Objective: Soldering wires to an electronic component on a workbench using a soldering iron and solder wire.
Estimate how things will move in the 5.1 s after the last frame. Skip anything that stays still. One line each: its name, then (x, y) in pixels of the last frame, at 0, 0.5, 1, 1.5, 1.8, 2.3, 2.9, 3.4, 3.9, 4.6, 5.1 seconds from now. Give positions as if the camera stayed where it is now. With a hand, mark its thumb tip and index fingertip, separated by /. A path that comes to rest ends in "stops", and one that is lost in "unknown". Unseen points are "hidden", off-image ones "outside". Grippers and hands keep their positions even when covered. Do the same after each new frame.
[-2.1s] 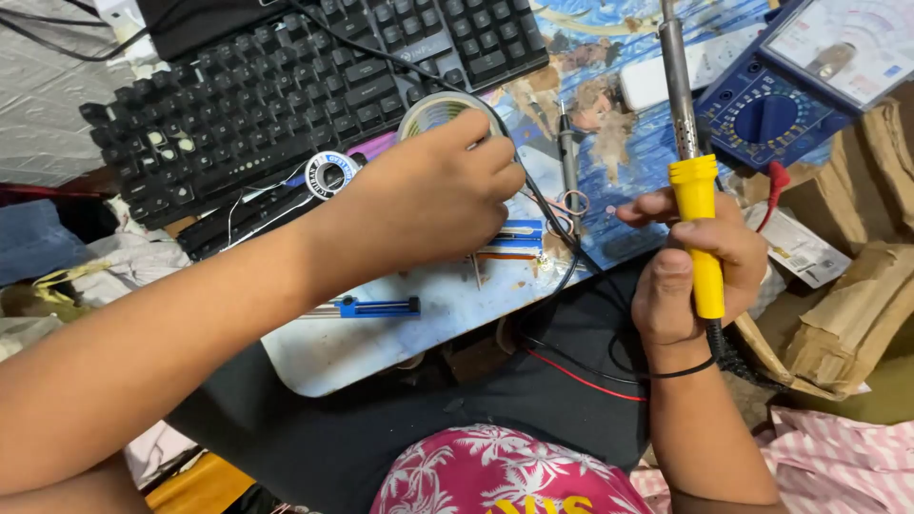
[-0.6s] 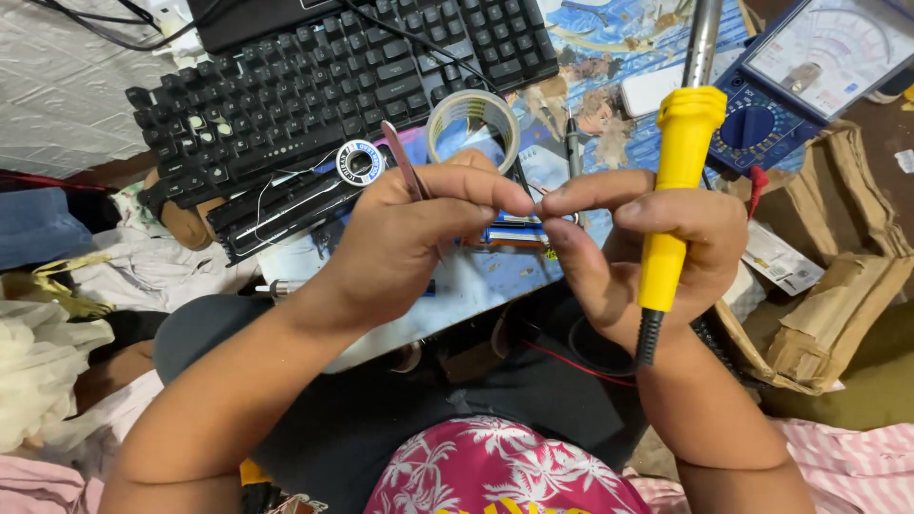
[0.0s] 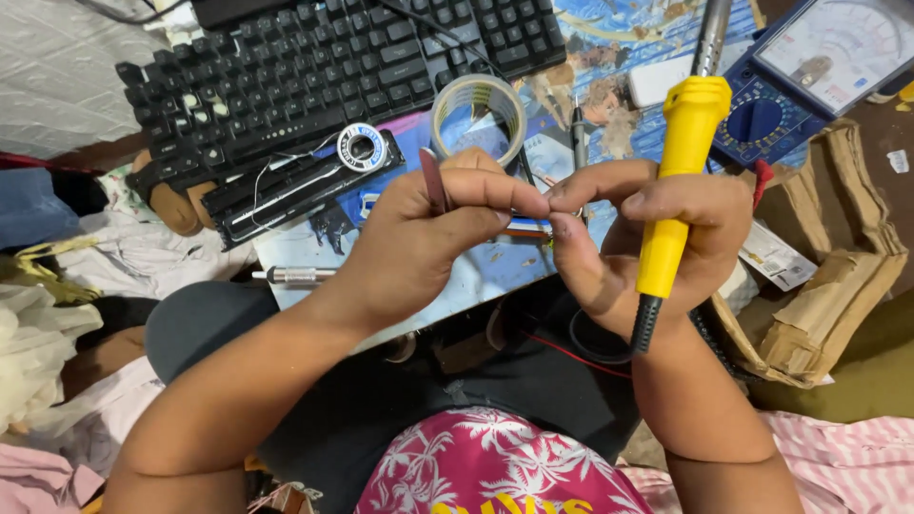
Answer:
yellow soldering iron: (693, 111) (670, 147) (664, 160) (666, 156) (646, 126) (585, 123) stops
pink tweezers: (436, 188) (439, 248) (453, 251) (452, 266) (451, 242) (451, 233) (386, 220) (421, 228) (425, 228) stops
blue battery pack with circuit board: (517, 226) (517, 226) (469, 221) (478, 217) (476, 205) (467, 202) (378, 207) stops
left hand: (514, 208)/(542, 206) (412, 243)/(448, 220) (439, 245)/(458, 213) (450, 225)/(456, 209) (452, 216)/(438, 215) (453, 209)/(441, 197) (422, 195)/(455, 229) (474, 224)/(468, 203) (477, 221)/(470, 208) stops
right hand: (565, 221)/(649, 206) (581, 238)/(656, 224) (595, 250)/(672, 230) (610, 256)/(689, 227) (556, 213)/(622, 200) (515, 196)/(561, 185) (512, 204)/(561, 188) (518, 204)/(568, 191) stops

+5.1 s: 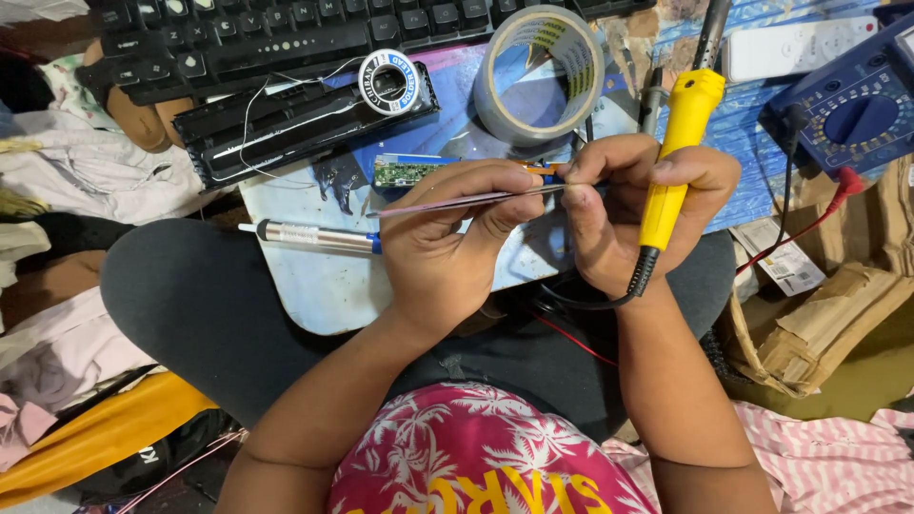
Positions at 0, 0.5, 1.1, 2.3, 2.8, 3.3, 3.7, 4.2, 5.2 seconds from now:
yellow soldering iron: (694, 99) (691, 100) (696, 104) (710, 215) hidden hidden hidden hidden (689, 127)
pink tweezers: (468, 200) (466, 199) (444, 188) (370, 248) (295, 406) (457, 388) (455, 393) (444, 364) (478, 199)
left hand: (534, 200)/(525, 184) (533, 201)/(526, 187) (521, 190)/(520, 187) (429, 257)/(420, 224) (355, 399)/(375, 390) (447, 384)/(459, 368) (446, 390)/(460, 377) (440, 368)/(448, 364) (533, 214)/(547, 204)
right hand: (585, 190)/(660, 183) (583, 189)/(659, 184) (584, 194)/(665, 189) (608, 177)/(615, 169) unknown

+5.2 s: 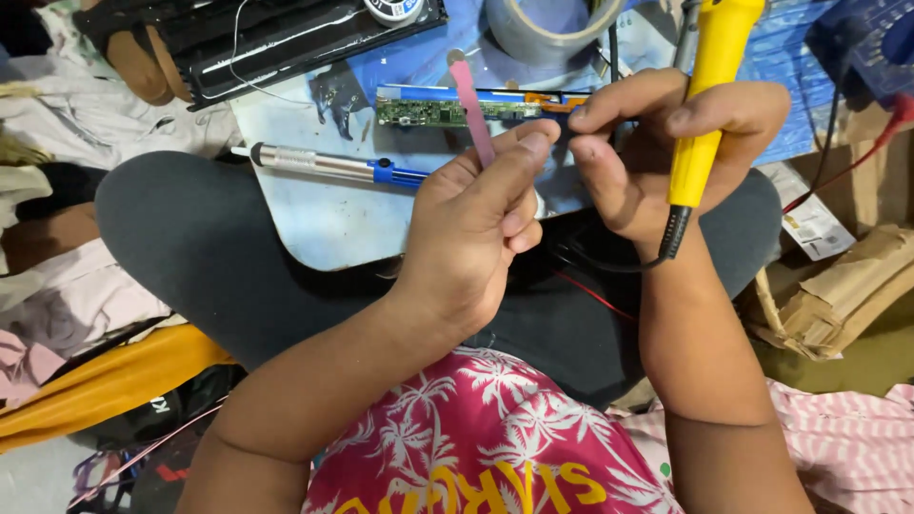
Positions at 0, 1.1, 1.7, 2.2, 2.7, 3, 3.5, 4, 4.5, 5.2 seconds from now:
yellow soldering iron: (725, 21) (773, 9) (767, 42) (783, 58) (789, 57) (777, 49) (783, 53) (792, 43) (779, 46) (763, 50)
pink tweezers: (477, 128) (522, 126) (510, 125) (496, 121) (507, 153) (524, 148) (437, 134) (493, 186) (492, 200) (488, 198)
left hand: (538, 144)/(555, 135) (554, 156)/(585, 135) (565, 144)/(579, 136) (556, 147)/(579, 142) (570, 162)/(587, 142) (559, 168)/(589, 147) (495, 162)/(544, 126) (559, 193)/(546, 171) (562, 208)/(551, 198) (562, 205)/(545, 202)
right hand: (586, 138)/(689, 127) (629, 130)/(714, 133) (608, 142)/(717, 158) (605, 134)/(621, 136) (611, 151)/(629, 150) (617, 152)/(634, 150) (628, 165)/(653, 154) (654, 168)/(708, 145) (661, 173)/(712, 144) (658, 182)/(735, 145)

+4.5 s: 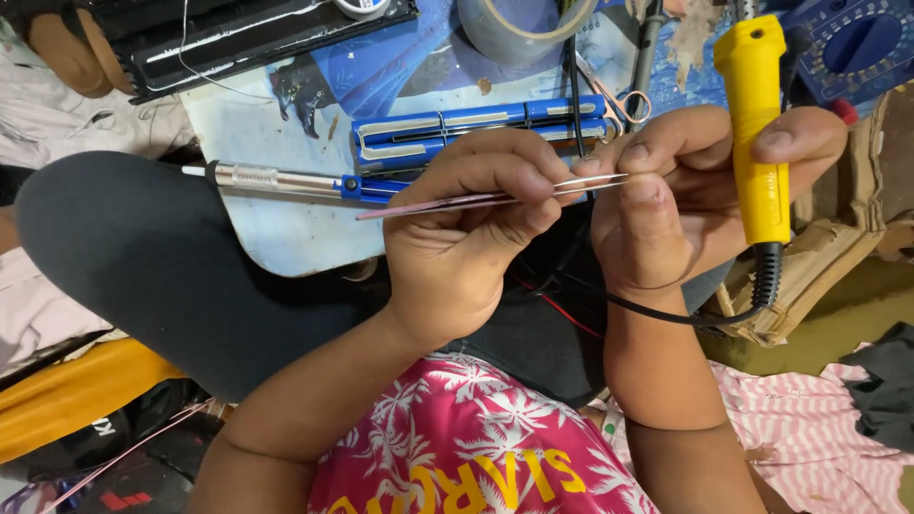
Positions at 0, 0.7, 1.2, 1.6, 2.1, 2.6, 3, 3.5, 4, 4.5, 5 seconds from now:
yellow soldering iron: (751, 56) (738, 59) (741, 60) (752, 62) (788, 93) (658, 68) (649, 57) (651, 50) (677, 34) (798, 172) (753, 212)
pink tweezers: (486, 198) (482, 197) (485, 196) (478, 179) (414, 156) (337, 139) (375, 95) (437, 33) (449, 22) (448, 36) (455, 48)
blue battery pack with circuit board: (471, 124) (471, 124) (471, 124) (471, 124) (471, 124) (460, 133) (488, 120) (493, 108) (506, 83) (491, 82) (491, 82)
left hand: (555, 206)/(544, 196) (555, 203)/(540, 200) (555, 204)/(542, 201) (533, 194)/(522, 181) (470, 166)/(461, 146) (414, 149)/(405, 133) (458, 117)/(457, 106) (491, 69)/(499, 75) (485, 60)/(509, 64) (481, 72)/(503, 74) (489, 79)/(509, 76)
right hand: (643, 174)/(690, 147) (641, 183)/(711, 148) (642, 181)/(669, 161) (637, 178)/(723, 168) (584, 171)/(689, 174) (543, 147)/(597, 146) (541, 143)/(602, 137) (547, 138)/(609, 127) (555, 126)/(625, 119) (829, 261)/(808, 193) (803, 256)/(777, 211)

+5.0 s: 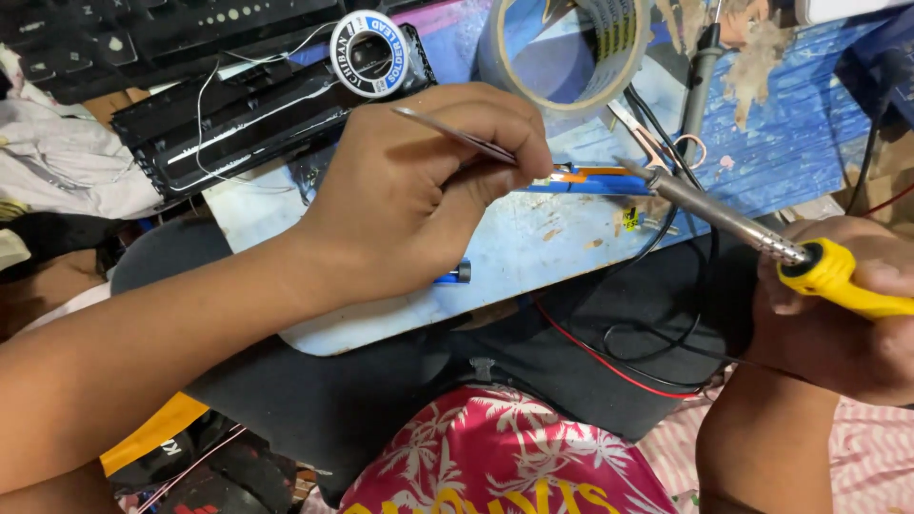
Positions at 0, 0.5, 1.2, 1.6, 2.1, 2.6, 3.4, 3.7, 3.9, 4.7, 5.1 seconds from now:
yellow soldering iron: (831, 274) (789, 276) (722, 104) (689, 93) (665, 100) (660, 101) (827, 219) (844, 271) (825, 257) (774, 255) (770, 255)
pink tweezers: (474, 141) (476, 129) (449, 84) (444, 75) (441, 73) (441, 80) (453, 101) (469, 116) (471, 119) stops
left hand: (514, 167)/(537, 171) (510, 156)/(541, 162) (518, 140)/(523, 129) (517, 136)/(520, 119) (520, 138)/(519, 115) (520, 139)/(521, 120) (516, 148)/(529, 143) (511, 152)/(532, 146) (515, 156)/(535, 151) stops
right hand: (898, 331)/(864, 277) (862, 324)/(815, 278) (598, 195)/(674, 204) (559, 177)/(627, 190) (554, 172)/(606, 194) (552, 170)/(599, 191) (832, 277)/(804, 245) outside/(903, 283) (911, 312)/(882, 260) (855, 310)/(834, 263) (852, 311)/(829, 264)

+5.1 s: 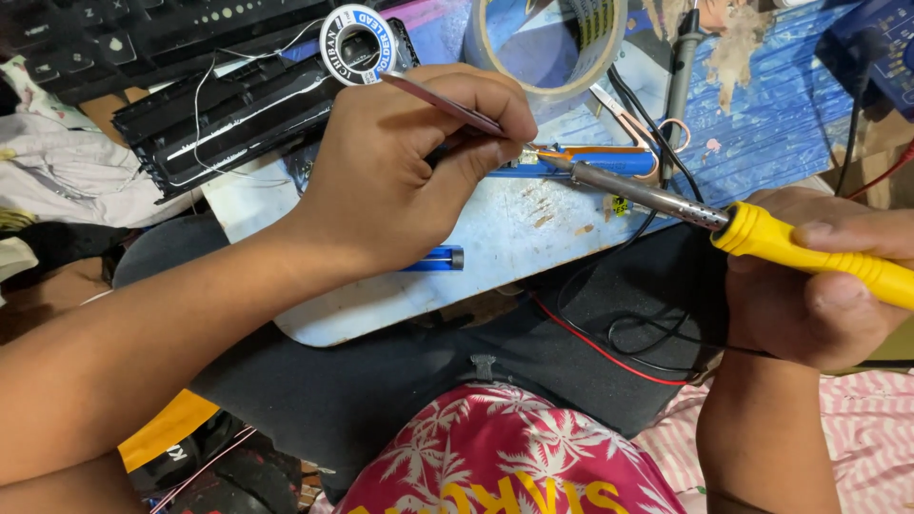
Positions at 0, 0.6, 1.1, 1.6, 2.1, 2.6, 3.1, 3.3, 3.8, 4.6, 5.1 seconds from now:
pink tweezers: (458, 110) (458, 111) (458, 113) (459, 114) (461, 114) (461, 118) (462, 123) stops
right hand: (839, 284)/(816, 241) (830, 282)/(809, 237) (824, 282)/(807, 238) (821, 284)/(798, 239) stops

